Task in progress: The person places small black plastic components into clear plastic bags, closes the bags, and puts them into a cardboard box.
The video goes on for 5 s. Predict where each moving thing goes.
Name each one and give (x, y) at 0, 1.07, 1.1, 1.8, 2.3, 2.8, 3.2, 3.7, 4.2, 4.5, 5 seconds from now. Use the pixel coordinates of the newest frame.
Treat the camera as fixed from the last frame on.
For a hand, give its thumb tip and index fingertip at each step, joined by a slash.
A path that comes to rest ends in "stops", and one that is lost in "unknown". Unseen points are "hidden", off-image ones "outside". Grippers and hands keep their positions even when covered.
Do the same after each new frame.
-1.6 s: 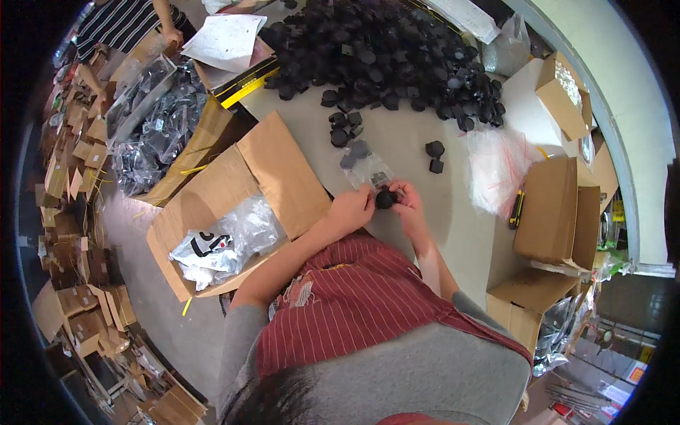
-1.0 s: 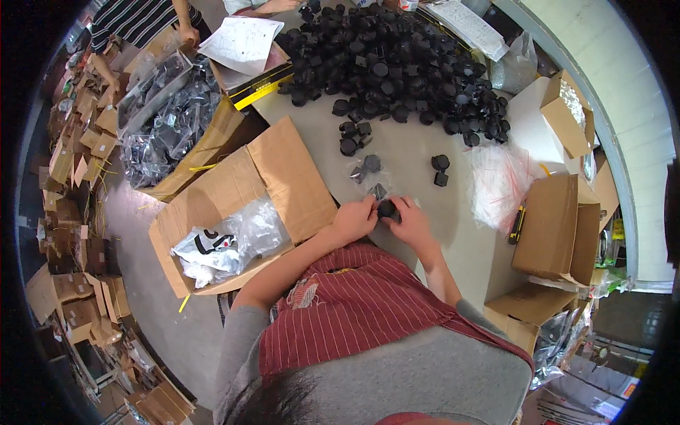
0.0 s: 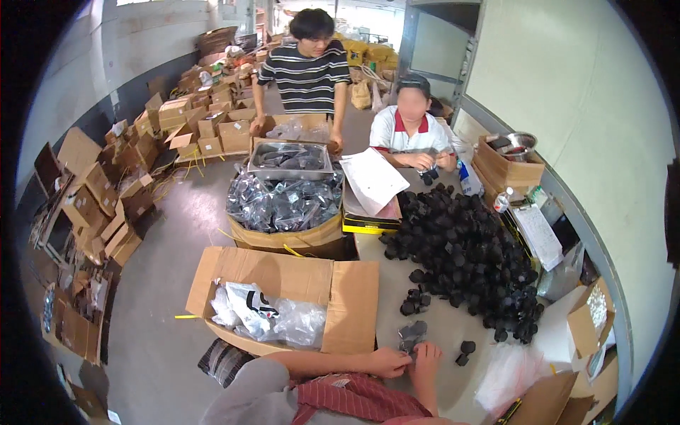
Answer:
clear zip bag: (411, 340) (412, 351) (412, 350) (417, 357) (414, 359) (410, 363) (407, 366) (410, 364) (424, 362) (422, 364) (438, 360)
left hand: (406, 368)/(410, 361) (406, 346)/(404, 341) (405, 345)/(404, 340) (411, 356)/(415, 352) (411, 357)/(413, 353) (411, 356)/(413, 352) (413, 358)/(416, 354) (412, 355)/(415, 351) (425, 353)/(427, 349) (429, 354)/(430, 351) (436, 353)/(437, 350)
right hand: (410, 356)/(417, 350) (426, 363)/(426, 357) (425, 363)/(426, 357) (421, 361)/(424, 357) (415, 362)/(421, 357) (415, 360)/(419, 359) (416, 364)/(422, 360) (416, 360)/(419, 357) (430, 361)/(433, 356) (432, 361)/(436, 359) (438, 363)/(442, 362)

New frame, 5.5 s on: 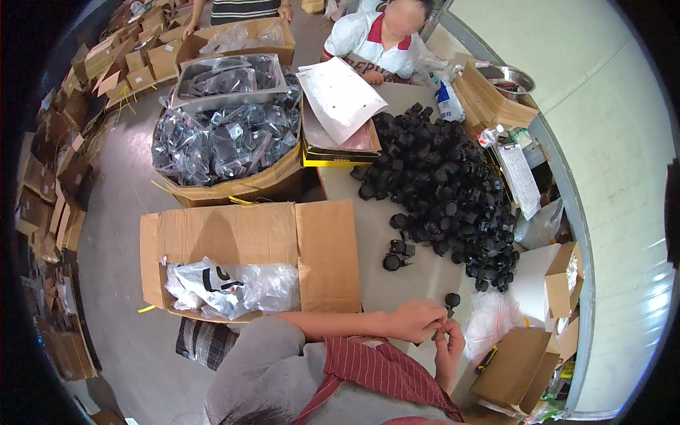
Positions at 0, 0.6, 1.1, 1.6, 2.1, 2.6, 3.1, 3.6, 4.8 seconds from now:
clear zip bag: (437, 333) (426, 317) (426, 312) (431, 349) (461, 342) outside hidden hidden hidden
clear zip bag: hidden hidden hidden hidden hidden hidden hidden (425, 285) (376, 309)
left hand: (437, 325)/(440, 322) (432, 298)/(432, 295) (432, 292)/(430, 289) (451, 336)/(452, 335) (398, 303)/(404, 298) (389, 300)/(393, 297) (387, 303)/(393, 297) (424, 285)/(428, 281) (390, 320)/(379, 325)
right hand: (439, 333)/(441, 333) (436, 342)/(439, 340) (436, 340)/(438, 340) (449, 339)/(441, 325) (485, 349)/(475, 333) outside (475, 321)/(479, 329) (409, 320)/(416, 307) (383, 329)/(383, 330)

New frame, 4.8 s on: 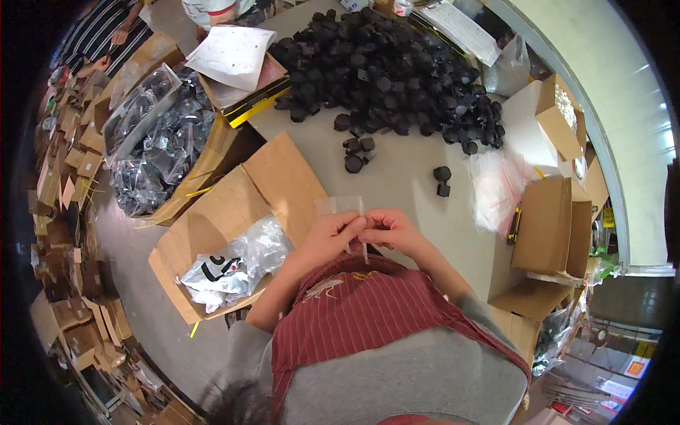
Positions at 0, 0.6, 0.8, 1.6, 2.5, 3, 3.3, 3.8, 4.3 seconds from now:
clear zip bag: (345, 218) (358, 197) (360, 204) (360, 186) (378, 186) (371, 194) (369, 196) (363, 194) (371, 197)
black plastic component: (442, 180) (442, 180) (442, 180) (414, 188) (417, 218) (404, 234) (399, 225) (393, 233) (393, 219)
left hand: (363, 223)/(360, 233) (371, 226)/(365, 223) (365, 222)/(357, 210) (353, 189)/(357, 176) (369, 218)/(372, 206) (379, 221)/(376, 217) (379, 226)/(379, 218) (370, 217)/(378, 201) (375, 221)/(378, 205)
right hand: (362, 235)/(363, 237) (379, 214)/(372, 203) (384, 207)/(379, 200) (421, 193)/(414, 178) (415, 230)/(422, 211) (396, 245)/(404, 226) (391, 234)/(400, 215) (391, 248)/(392, 227) (388, 230)/(394, 208)

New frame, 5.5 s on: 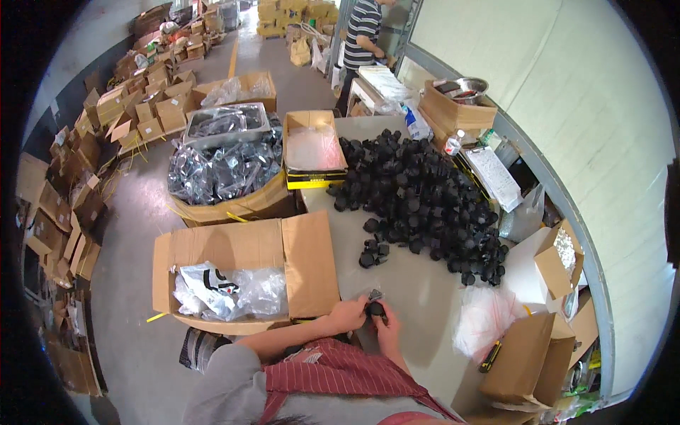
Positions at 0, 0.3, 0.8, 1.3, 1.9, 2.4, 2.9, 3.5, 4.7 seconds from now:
clear zip bag: (367, 297) (365, 290) (361, 291) (368, 290) (365, 291) (359, 292) (365, 283) (369, 283) (367, 289)
black plastic component: (375, 306) (375, 305) (368, 299) (366, 296) (364, 293) (362, 292) (366, 283) (362, 270) (362, 277)
black plastic component: (368, 256) (368, 256) (368, 256) (368, 256) (368, 256) (368, 256) (368, 256) (368, 256) (390, 322)
left hand: (364, 312)/(364, 301) (362, 310)/(362, 300) (364, 313)/(367, 303) (362, 319)/(371, 311) (361, 318)/(363, 312) (351, 322)/(353, 315) (364, 311)/(371, 299) (370, 286)/(372, 279) (363, 313)/(359, 308)
right hand: (372, 315)/(378, 303) (370, 315)/(381, 304) (373, 320)/(379, 307) (367, 313)/(372, 305) (364, 304)/(374, 300) (371, 300)/(380, 298) (374, 303)/(376, 299) (379, 307)/(383, 299) (402, 311)/(384, 317)

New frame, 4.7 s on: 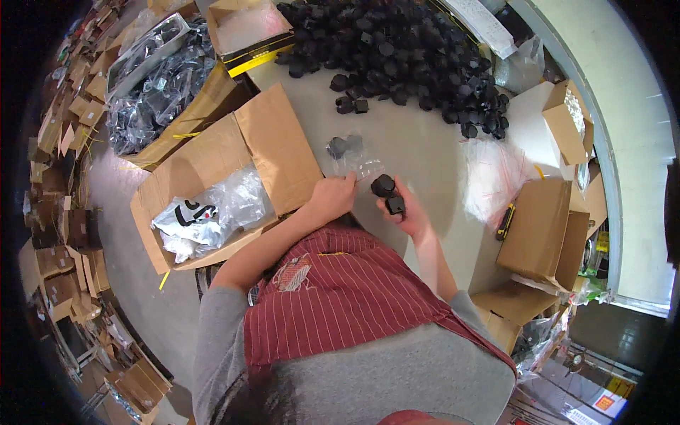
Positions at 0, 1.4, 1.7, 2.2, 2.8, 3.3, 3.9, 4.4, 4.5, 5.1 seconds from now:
clear zip bag: (353, 158) (347, 160) (342, 161) (361, 164) (358, 162) (367, 173) (413, 174) (554, 295) hidden hidden
black plastic component: (388, 193) (353, 165) hidden hidden hidden hidden hidden hidden hidden hidden
left hand: (355, 188)/(349, 183) (359, 198)/(367, 182) (340, 183)/(347, 165) (354, 163)/(353, 155) (357, 153)/(356, 147) (366, 160)/(368, 155) (396, 190)/(400, 190) (388, 198)/(408, 183) (375, 183)/(389, 162) (337, 176)/(338, 154)
right hand: (399, 177)/(380, 188) (360, 187)/(364, 182) (382, 183)/(371, 172) (387, 168)/(391, 163) (373, 160)/(375, 150) (381, 176)/(383, 171) (425, 191)/(378, 194) (544, 302)/(550, 290) (556, 301)/(562, 290) (496, 156)/(512, 166)

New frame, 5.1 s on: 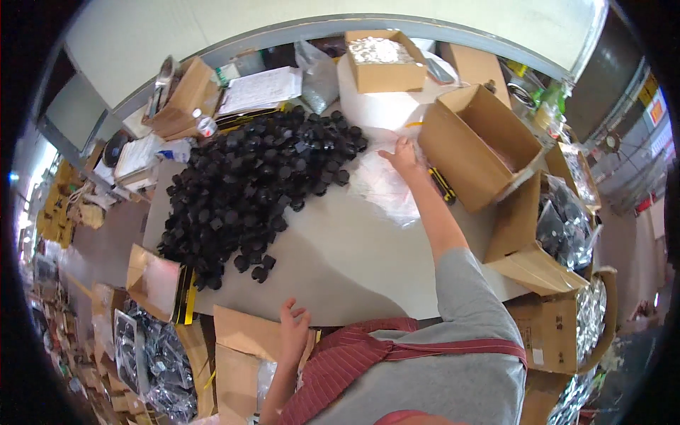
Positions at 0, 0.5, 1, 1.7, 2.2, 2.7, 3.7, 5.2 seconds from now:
clear zip bag: hidden hidden (396, 132) (322, 293) (327, 304) (320, 314) (311, 305) (295, 288)
clear zip bag: hidden hidden (394, 132) (326, 260) (442, 205) (442, 205) hidden hidden
yellow and black utility knife: (442, 185) (442, 185) (442, 185) (442, 185) (442, 185) (442, 185) (443, 181) (391, 192)
left hand: (308, 314)/(293, 299) (319, 314)/(308, 305) (312, 324)/(306, 315) (326, 304)/(321, 300) (330, 306)/(324, 300) (326, 325)/(322, 312) (317, 321)/(315, 319) (321, 308)/(312, 305)
right hand: (380, 154)/(398, 141) (397, 141)/(403, 143) (408, 130)/(407, 129) (349, 240)/(350, 239) (358, 259)/(349, 257) (401, 224)/(402, 207) (440, 187)/(450, 181) (308, 298)/(300, 291)

